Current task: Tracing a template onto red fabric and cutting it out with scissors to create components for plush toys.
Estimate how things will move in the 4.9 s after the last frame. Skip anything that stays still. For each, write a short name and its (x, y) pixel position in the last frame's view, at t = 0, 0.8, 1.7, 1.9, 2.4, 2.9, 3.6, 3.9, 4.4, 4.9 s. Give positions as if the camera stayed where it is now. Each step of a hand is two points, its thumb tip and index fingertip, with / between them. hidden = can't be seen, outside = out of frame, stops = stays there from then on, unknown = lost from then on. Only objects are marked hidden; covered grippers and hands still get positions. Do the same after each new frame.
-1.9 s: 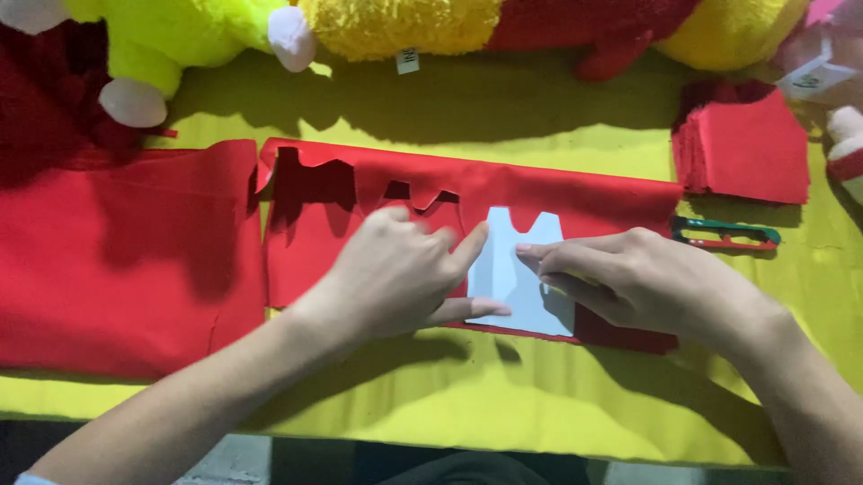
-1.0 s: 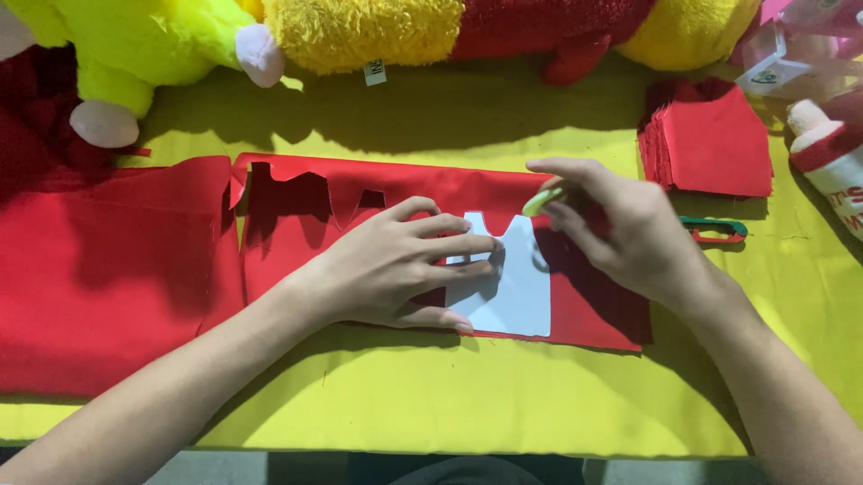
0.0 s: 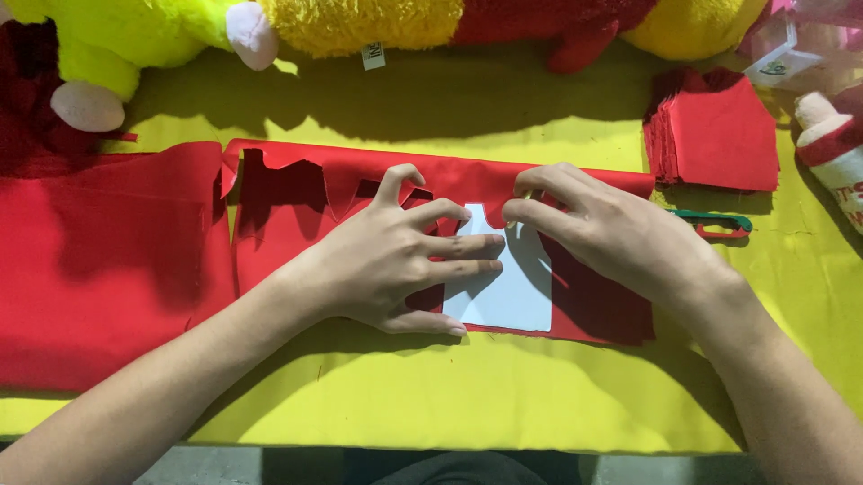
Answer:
white vest-shaped template: (500, 276) (502, 276) (501, 275) (501, 275) (500, 275) (501, 275) (500, 274) (501, 276) (518, 278) (515, 280)
yellow-green tailor's chalk: (514, 224) (511, 223) (498, 223) (517, 200) (504, 222) (498, 219) (525, 228) (532, 233) (556, 182) (540, 197)
left hand: (465, 333)/(496, 267) (466, 335)/(495, 265) (466, 332)/(497, 263) (466, 332)/(497, 263) (466, 332)/(497, 263) (467, 329)/(498, 260) (465, 334)/(496, 264) (498, 276)/(475, 257) (502, 252)/(511, 251) (501, 249)/(509, 246)
right hand: (570, 230)/(515, 211) (566, 224)/(513, 207) (535, 232)/(495, 215) (534, 199)/(516, 193) (533, 225)/(502, 215) (519, 223)/(503, 204) (539, 236)/(541, 213) (546, 238)/(548, 217) (565, 186)/(568, 183) (553, 205)/(544, 185)

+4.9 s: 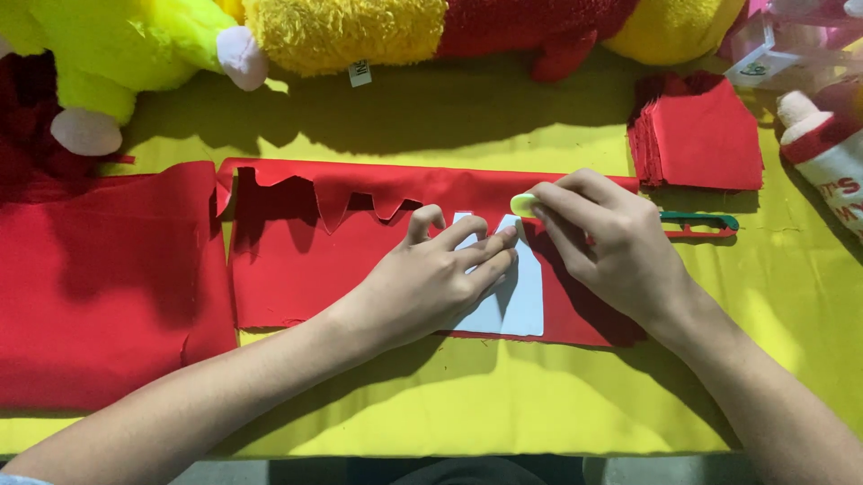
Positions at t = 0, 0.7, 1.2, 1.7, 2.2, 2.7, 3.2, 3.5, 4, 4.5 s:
yellow-green tailor's chalk: (526, 205) (513, 198) (537, 206) (535, 210) (545, 242) (587, 220) (559, 258) (553, 252) (549, 259) (549, 296)
left hand: (490, 257)/(498, 253) (490, 254)/(499, 253) (494, 258)/(506, 256) (494, 261)/(508, 253) (498, 260)/(507, 255) (494, 261)/(512, 264) stops
right hand: (539, 212)/(529, 193) (527, 201)/(522, 190) (539, 206)/(536, 183) (535, 212)/(535, 192) (544, 249)/(544, 235) (584, 222)/(581, 204) (560, 256)/(564, 247) (560, 258)/(566, 251) (554, 268)/(561, 256) (544, 316)/(569, 314)

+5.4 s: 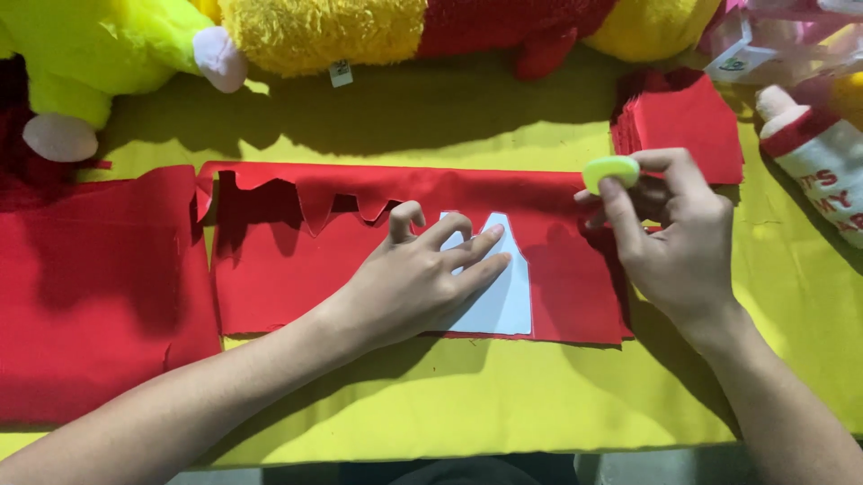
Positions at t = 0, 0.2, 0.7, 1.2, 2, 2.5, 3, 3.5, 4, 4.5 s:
white vest-shaped template: (494, 288) (495, 284) (497, 287) (528, 259) (682, 106) (661, 112) (682, 129) stops
yellow-green tailor's chalk: (611, 174) (641, 147) (717, 100) (710, 113) (770, 84) (679, 116) stops
red fabric strip with notched edge: (415, 252) (415, 252) (415, 252) (415, 252) (415, 252) (415, 252) (415, 252) (411, 255) (415, 248) (446, 251)
left hand: (480, 255)/(488, 264) (483, 257)/(488, 259) (504, 365)/(482, 265) (541, 295)/(527, 280) (701, 185)/(737, 127) (638, 174)/(674, 136) (513, 183)/(504, 156) (439, 185)/(440, 170) (438, 173)/(442, 150) (437, 174)/(449, 156)
right hand: (603, 181)/(617, 173) (641, 154)/(656, 141) (730, 105)/(735, 90) (730, 117)/(728, 119) (795, 103)/(799, 71) (698, 135)/(694, 100) (558, 241)/(568, 216) (516, 322)/(510, 277) (515, 292)/(508, 284) (568, 212)/(545, 220)

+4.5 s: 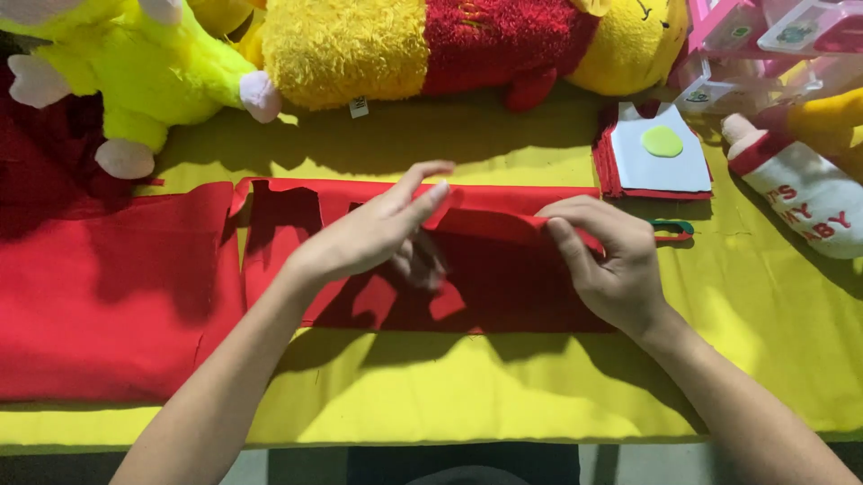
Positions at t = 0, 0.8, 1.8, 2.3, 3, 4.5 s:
red fabric strip with notched edge: (452, 253) (437, 253) (449, 213) (444, 220) (444, 187) (455, 193)
green and red thread snips: (669, 232) (630, 230) (594, 172) (583, 148) (533, 218) (543, 241)
left hand: (443, 186)/(455, 175) (466, 214)/(472, 179) (475, 225)/(448, 133) (454, 201)/(476, 179) (492, 172)/(477, 147) (504, 188)/(485, 152)
right hand: (555, 219)/(537, 227) (624, 245)/(624, 220) (553, 180)/(594, 201) (533, 164)/(548, 178) (544, 208)/(534, 264) (543, 227)/(519, 249)

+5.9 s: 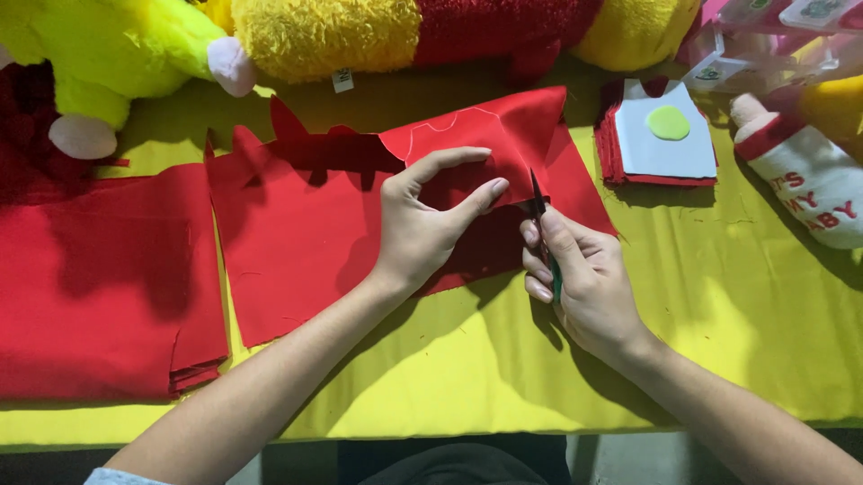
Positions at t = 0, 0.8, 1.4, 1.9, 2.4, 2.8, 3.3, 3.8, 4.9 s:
left hand: (500, 179)/(485, 143) (504, 182)/(486, 144) (502, 178)/(484, 142) (501, 178)/(484, 140) (503, 183)/(486, 142) (504, 184)/(487, 143) (506, 184)/(489, 142) (509, 188)/(492, 144) (514, 199)/(504, 152)
right hand: (544, 215)/(516, 230) (545, 217)/(519, 236) (545, 216)/(519, 234) (547, 213)/(516, 233) (549, 215)/(518, 230) (547, 215)/(524, 236) (549, 212)/(526, 238) (552, 210)/(528, 236) (552, 202)/(534, 234)

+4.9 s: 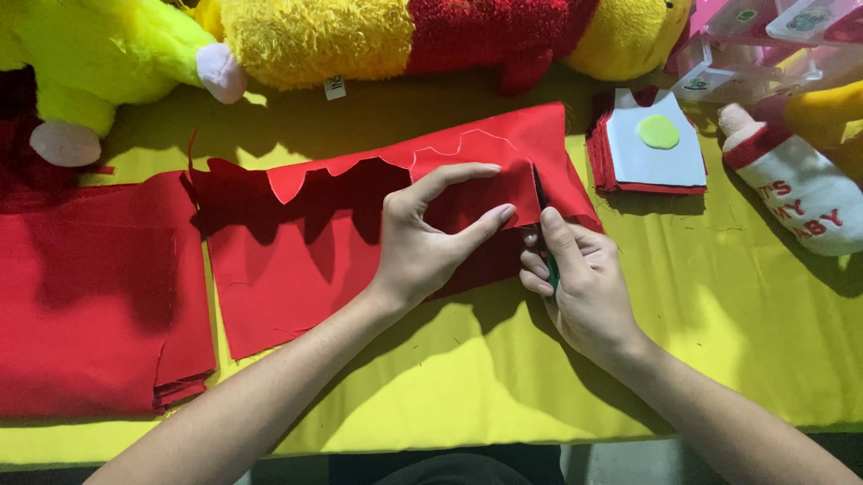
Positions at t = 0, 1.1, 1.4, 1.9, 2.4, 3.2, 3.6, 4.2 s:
left hand: (508, 208)/(497, 161) (513, 216)/(505, 171) (514, 217)/(506, 173) (514, 220)/(509, 175) (514, 224)/(510, 179) (496, 198)/(492, 179) (498, 205)/(489, 137) (502, 217)/(457, 108)
right hand: (545, 211)/(527, 243) (546, 207)/(535, 247) (547, 206)/(533, 245) (547, 208)/(540, 251) (547, 205)/(545, 245) (544, 209)/(537, 241) (543, 215)/(533, 251) (550, 209)/(561, 254)

